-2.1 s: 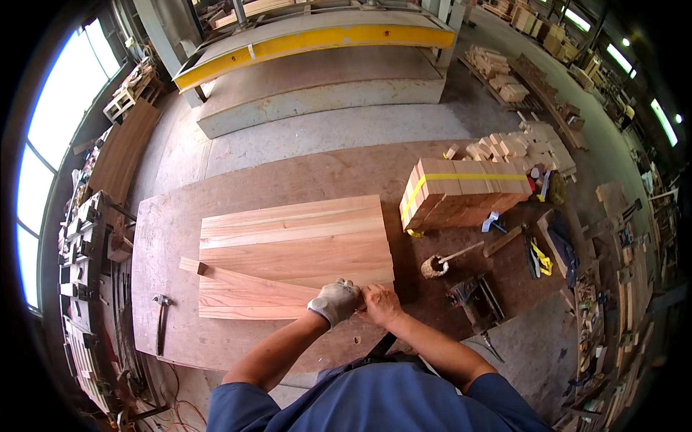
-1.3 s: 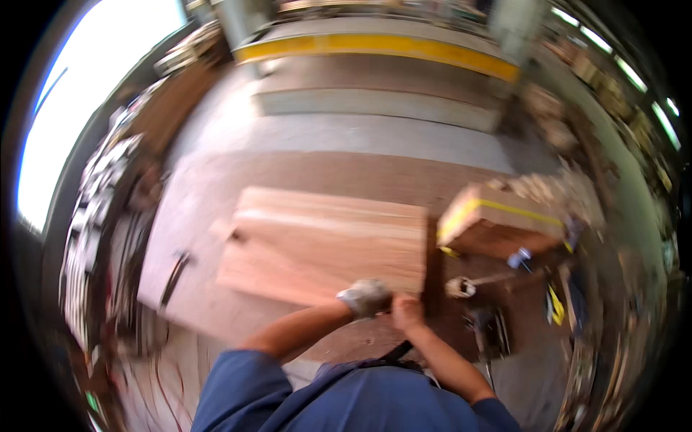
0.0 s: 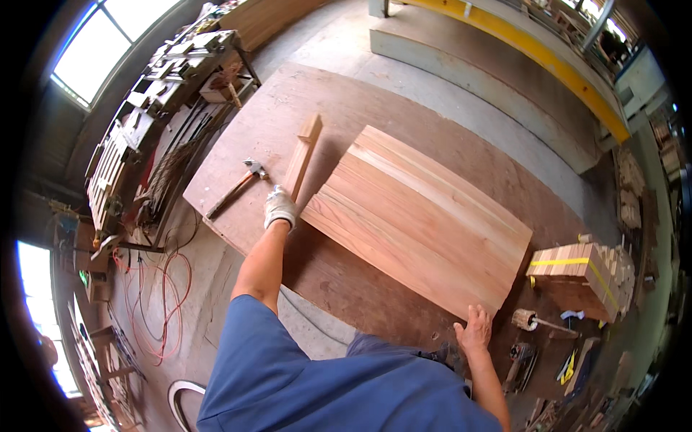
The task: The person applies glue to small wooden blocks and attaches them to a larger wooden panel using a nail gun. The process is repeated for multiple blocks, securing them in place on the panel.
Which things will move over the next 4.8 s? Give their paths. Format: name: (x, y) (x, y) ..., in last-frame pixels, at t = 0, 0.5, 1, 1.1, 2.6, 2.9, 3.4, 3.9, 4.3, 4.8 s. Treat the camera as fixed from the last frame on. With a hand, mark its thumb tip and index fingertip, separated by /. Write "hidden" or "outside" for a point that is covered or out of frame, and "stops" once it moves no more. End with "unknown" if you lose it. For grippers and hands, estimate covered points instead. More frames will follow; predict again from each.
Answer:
long wooden slat with end blocks: (290, 186) (288, 203) (296, 158) stops
long wooden slat: (389, 265) (389, 265) (409, 275) (408, 281) (443, 296) stops
small wooden block: hidden hidden hidden hidden hidden hidden hidden (574, 298) (572, 302) (509, 365)
small wooden block: hidden hidden hidden hidden hidden hidden hidden hidden (576, 309) (515, 373)
left hand: (287, 202)/(280, 193) (269, 236)/(258, 215) (315, 194)/(303, 203) (313, 196)/(299, 206) (494, 241)/(498, 212) (491, 254)/(495, 232) (610, 254)/(593, 252) (606, 261)/(591, 249) (613, 255)/(605, 243) (501, 362)/(524, 348)
right hand: (458, 326)/(473, 306) (466, 334)/(489, 320) (469, 327)/(482, 321) (467, 330)/(479, 325) (518, 353)/(518, 354) (573, 324)/(571, 323) (563, 301)/(570, 292) (577, 295)/(571, 288) (576, 309)/(569, 302) (509, 373)/(505, 368)

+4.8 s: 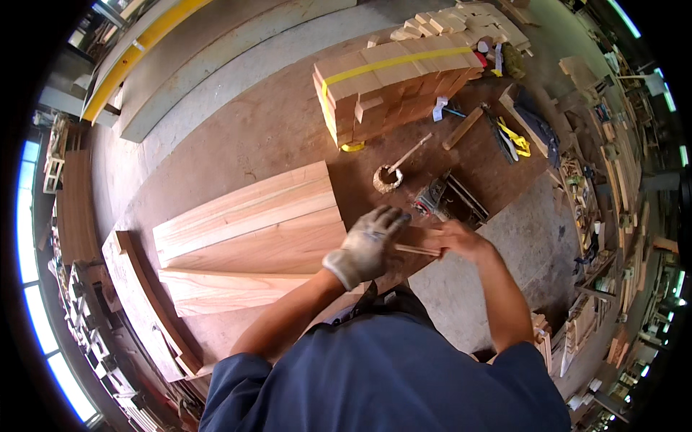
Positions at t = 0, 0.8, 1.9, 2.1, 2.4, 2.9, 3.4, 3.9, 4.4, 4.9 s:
small wooden block: (416, 237) (357, 211) (360, 198) (363, 197) (370, 197) (370, 200) (366, 195) (365, 200) (363, 200) (361, 196)
small wooden block: (416, 249) (379, 222) stops
long glue brush: (410, 153) (413, 157) (434, 172) (435, 177) (430, 184) (428, 179) (422, 215) (431, 186) (432, 193) (432, 201)
left hand: (397, 250)/(402, 213) (343, 208)/(365, 208) (345, 196)/(361, 196) (348, 193)/(364, 197) (353, 192)/(371, 193) (356, 195)/(374, 193) (350, 190)/(368, 193) (349, 194)/(368, 192) (346, 195)/(366, 194) (343, 192)/(360, 192)
right hand: (431, 239)/(425, 235) (409, 158)/(410, 159) (449, 166)/(443, 168) (453, 171)/(446, 173) (458, 177)/(449, 178) (451, 176)/(442, 176) (442, 211)/(432, 210) (452, 185)/(441, 183) (450, 196)/(442, 191) (454, 200)/(442, 197)

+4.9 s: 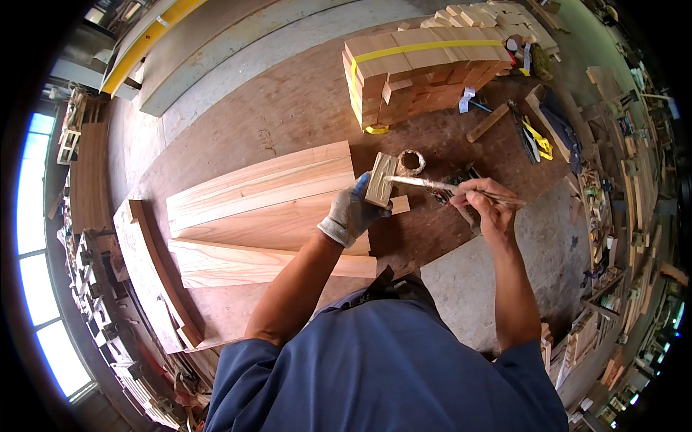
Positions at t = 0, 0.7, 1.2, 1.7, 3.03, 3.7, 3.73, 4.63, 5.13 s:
long wooden slat: (268, 259) (268, 259) (268, 259) (268, 259) (266, 260) (281, 243) stops
small wooden block: (382, 179) (379, 175) (377, 173) (376, 174) (323, 225) (361, 233) (362, 234) (369, 231) (370, 232)
long glue brush: (454, 189) (449, 189) (434, 202) (421, 227) (445, 159) stops
pneumatic nail gun: (457, 186) (457, 186) (457, 186) (457, 186) (457, 186) (457, 186) (457, 186) (495, 203) (514, 222)
left hand: (364, 173)/(381, 175) (361, 169)/(379, 173) (359, 168)/(376, 171) (359, 168)/(376, 173) (325, 242)/(315, 219) (352, 242)/(358, 223) (352, 242)/(358, 223) (362, 239)/(363, 222) (364, 241)/(366, 222)
right hand: (476, 191)/(464, 186) (464, 204)/(456, 198) (449, 215)/(439, 207) (436, 235)/(424, 229) (372, 272)/(373, 253) (415, 252)/(419, 236) (418, 252)/(422, 236) (460, 214)/(469, 188) (443, 242)/(445, 225)

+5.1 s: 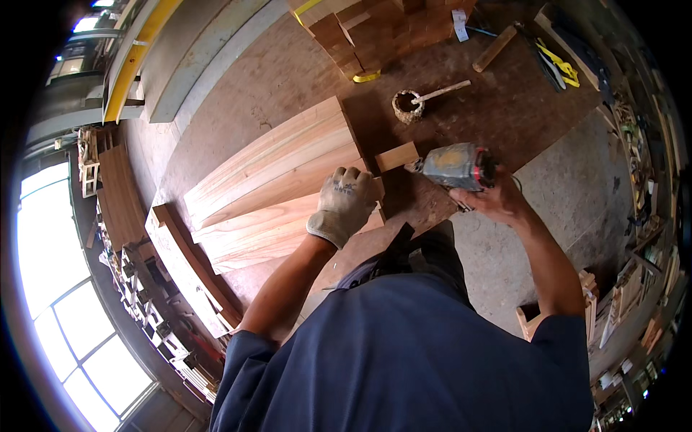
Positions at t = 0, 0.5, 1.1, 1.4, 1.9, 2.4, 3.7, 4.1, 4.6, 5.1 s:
long wooden slat: (284, 214) (285, 214) (284, 213) (285, 213) (284, 214) (278, 215) (269, 213) (276, 208) (276, 207) (265, 215)
small wooden block: (375, 189) (376, 189) (377, 187) (377, 187) (378, 188) (378, 187) (369, 182) (381, 177) (381, 175) (377, 169)
pneumatic nail gun: (460, 168) (435, 183) (433, 183) (432, 183) (433, 182) (439, 176) (300, 168) (290, 183) (292, 187) (297, 156)
left hand: (371, 200)/(369, 179) (372, 194)/(370, 184) (371, 198)/(368, 182) (372, 198)/(369, 181) (372, 198)/(369, 180) (373, 193)/(370, 181) (392, 159)/(398, 148) (400, 172)/(396, 160) (405, 171)/(403, 158) (382, 178)/(382, 172)
right hand: (456, 192)/(457, 171) (433, 203)/(431, 186) (431, 204)/(428, 186) (430, 203)/(427, 187) (431, 203)/(428, 185) (436, 200)/(433, 178) (317, 184)/(334, 155) (307, 190)/(319, 161) (311, 186)/(320, 163) (316, 186)/(325, 145)

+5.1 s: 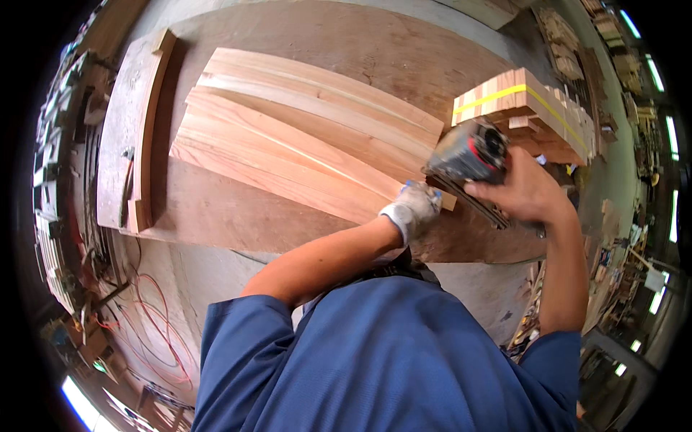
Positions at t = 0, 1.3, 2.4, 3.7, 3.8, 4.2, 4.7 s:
long wooden slat: (305, 146) (322, 48) (333, 150) stops
small wooden block: (432, 197) hidden (245, 67) stops
small wooden block: (442, 199) (442, 199) (443, 199) (454, 166) (453, 166) (459, 170) (466, 179)
long glue brush: (509, 193) (509, 193) (509, 193) (511, 203) (511, 204) (514, 207) (524, 204)
pneumatic nail gun: (471, 160) (527, 235) stops
left hand: (430, 205)/(428, 200) (369, 35)/(339, 32) (435, 200)/(439, 183) (448, 161)/(454, 164) (447, 160)/(453, 163) (456, 164)/(460, 166) (463, 171)/(467, 173)
right hand: (471, 191)/(482, 171) (448, 221)/(458, 211) (495, 196)/(498, 198) (518, 204)/(508, 202) (519, 206)/(509, 204) (528, 218)/(518, 214) (531, 211)/(521, 205)

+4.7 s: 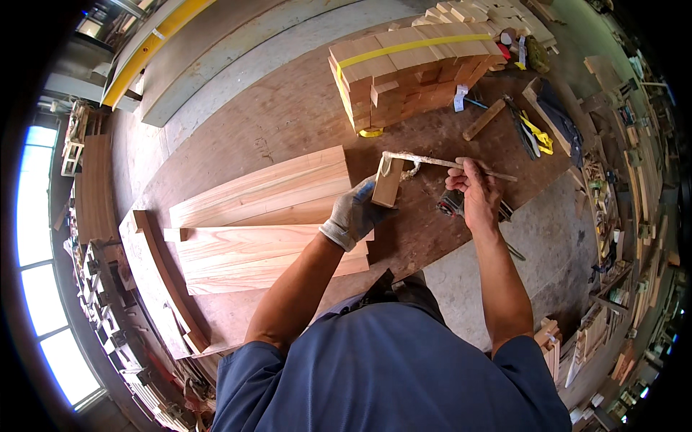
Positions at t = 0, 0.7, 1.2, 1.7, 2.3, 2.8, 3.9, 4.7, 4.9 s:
small wooden block: (387, 180) (380, 177) (380, 179) (379, 181) (372, 175) (371, 177) (363, 171) (361, 232) (364, 231)
long glue brush: (450, 164) (440, 197) (445, 184) (456, 169) (439, 209) (443, 190) (432, 229) (426, 137) (426, 137)
left hand: (371, 181)/(387, 174) (368, 177)/(383, 169) (366, 179)/(383, 172) (362, 181)/(380, 173) (357, 176)/(376, 167) (357, 176)/(376, 168) (350, 170)/(367, 164) (342, 240)/(354, 218) (344, 240)/(356, 219)
right hand: (470, 161)/(460, 162) (461, 190)/(449, 193) (468, 176)/(455, 177) (475, 169)/(463, 168) (462, 207)/(451, 204) (458, 196)/(448, 191) (441, 229)/(432, 224) (421, 198)/(424, 191) (434, 218)/(437, 212)

